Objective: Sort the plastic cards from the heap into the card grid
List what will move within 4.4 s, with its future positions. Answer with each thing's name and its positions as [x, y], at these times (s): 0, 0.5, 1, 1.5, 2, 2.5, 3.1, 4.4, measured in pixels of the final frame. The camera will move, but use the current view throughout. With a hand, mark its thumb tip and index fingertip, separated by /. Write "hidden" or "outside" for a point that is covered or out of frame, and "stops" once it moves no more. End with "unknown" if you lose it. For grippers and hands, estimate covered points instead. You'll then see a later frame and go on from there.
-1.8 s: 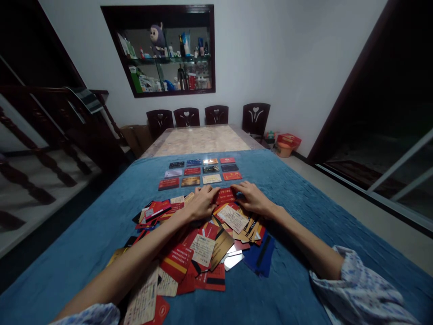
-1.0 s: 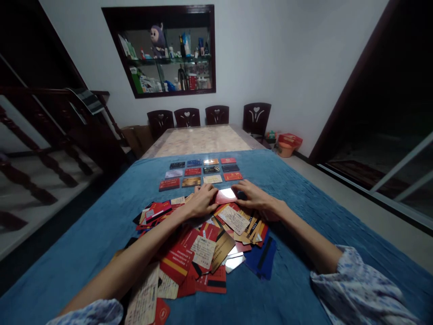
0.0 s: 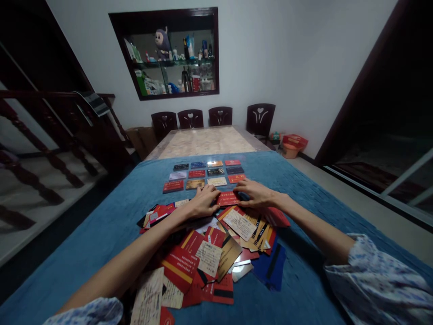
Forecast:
red card with pale lettering: [227, 199] [217, 192] [206, 184] [197, 176] stops
left hand: [218, 207]/[221, 199] [206, 200]/[213, 193] [194, 191]/[201, 186] [188, 184]/[194, 179] [187, 178]/[193, 174] [188, 179]/[193, 175] [188, 180]/[193, 176] [191, 176]/[196, 171]
right hand: [237, 204]/[233, 196] [228, 198]/[225, 191] [215, 189]/[215, 185] [207, 182]/[208, 178] [205, 178]/[206, 174] [204, 177]/[205, 174] [205, 178]/[205, 174] [208, 171]/[209, 173]

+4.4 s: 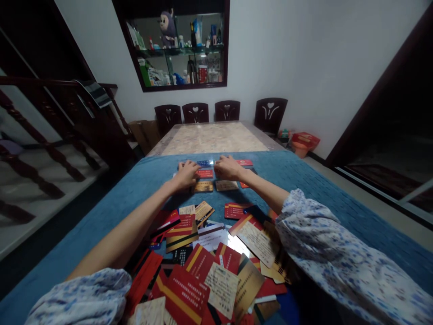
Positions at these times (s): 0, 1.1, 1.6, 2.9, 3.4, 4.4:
cream card with printed text: [257, 243] [257, 243] [257, 243] [253, 236] [253, 235] [250, 223]
left hand: [197, 176]/[202, 171] [209, 199]/[212, 202] [224, 212]/[228, 214] [247, 243]/[249, 234] [244, 243]/[243, 239] [237, 225]/[244, 229]
right hand: [217, 171]/[217, 174] [250, 201]/[250, 205] [258, 215]/[259, 217] [261, 251]/[261, 235] [264, 253]/[258, 234] [266, 224]/[259, 224]

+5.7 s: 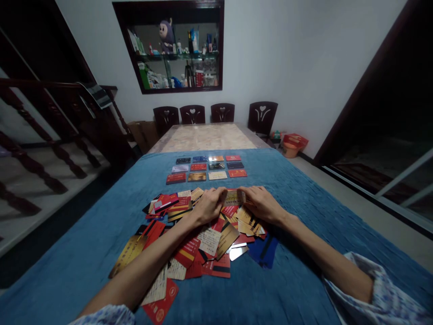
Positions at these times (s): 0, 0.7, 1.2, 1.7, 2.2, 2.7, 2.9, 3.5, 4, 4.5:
cream card with printed text: [231, 196] [232, 195] [231, 194] [228, 193] [225, 186] [218, 175] stops
left hand: [220, 201]/[227, 196] [220, 204]/[226, 193] [220, 201]/[225, 190] [219, 201]/[223, 191] [215, 195]/[219, 188] [210, 183]/[213, 179] [209, 181]/[212, 177] stops
right hand: [246, 202]/[236, 191] [244, 199]/[237, 189] [241, 201]/[236, 188] [238, 202]/[234, 188] [235, 194]/[231, 186] [229, 181]/[227, 178] stops

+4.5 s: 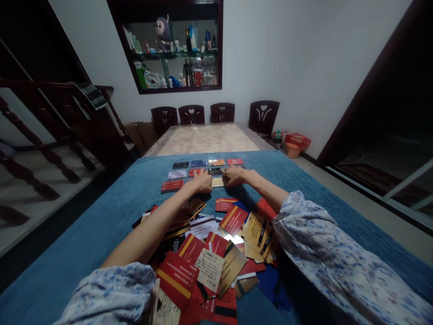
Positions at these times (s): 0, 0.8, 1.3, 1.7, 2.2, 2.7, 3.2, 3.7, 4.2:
gold VIP card with black stripe: [256, 233] [256, 233] [256, 233] [256, 233] [256, 233] [256, 232] [258, 229] [259, 226] [257, 219]
left hand: [208, 189]/[209, 187] [210, 188]/[213, 185] [215, 200]/[218, 195] [227, 214]/[231, 212] [251, 238]/[254, 237] [242, 233]/[248, 233] [262, 240]/[250, 234] [258, 235]/[250, 237] [253, 223]/[249, 232]
right hand: [229, 186]/[227, 184] [227, 184]/[226, 180] [237, 188]/[233, 186] [251, 199]/[246, 199] [254, 213]/[250, 214] [261, 222]/[252, 220] [265, 229]/[253, 218] [265, 227]/[254, 219] [267, 217]/[258, 215]

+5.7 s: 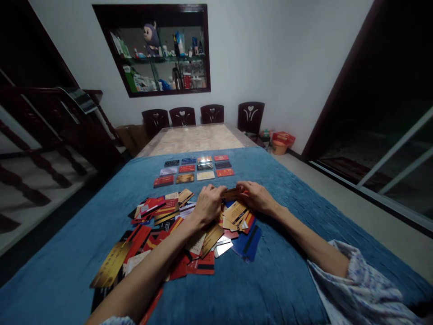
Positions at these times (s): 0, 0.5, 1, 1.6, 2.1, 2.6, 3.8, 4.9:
gold VIP card with black stripe: [231, 193] [230, 193] [229, 192] [228, 190] [224, 187] [217, 179] [206, 159] [204, 159]
left hand: [218, 199]/[226, 192] [218, 203]/[224, 191] [215, 200]/[223, 189] [217, 199]/[221, 186] [214, 193]/[217, 184] [209, 187]/[212, 179] [200, 165]/[201, 163] [198, 164]/[200, 163]
right hand: [240, 195]/[235, 189] [240, 196]/[234, 188] [241, 195]/[232, 185] [238, 197]/[232, 184] [233, 192]/[227, 181] [226, 186]/[222, 177] [214, 163]/[213, 161] [210, 161]/[210, 160]

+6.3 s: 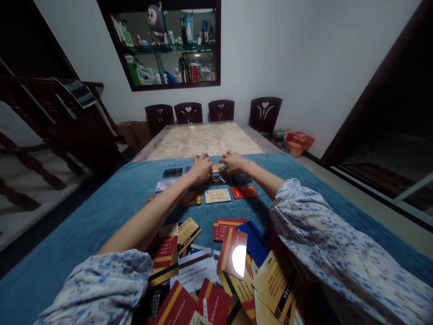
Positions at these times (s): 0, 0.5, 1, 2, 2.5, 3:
left hand: [210, 170]/[212, 170] [210, 181]/[214, 185] [208, 201]/[214, 205] [248, 240]/[254, 239] [284, 252]/[306, 254] [280, 246]/[294, 245]
right hand: [222, 169]/[221, 166] [227, 174]/[227, 175] [238, 189]/[238, 192] [282, 225]/[279, 226] [299, 228]/[297, 230] [303, 239]/[299, 238]

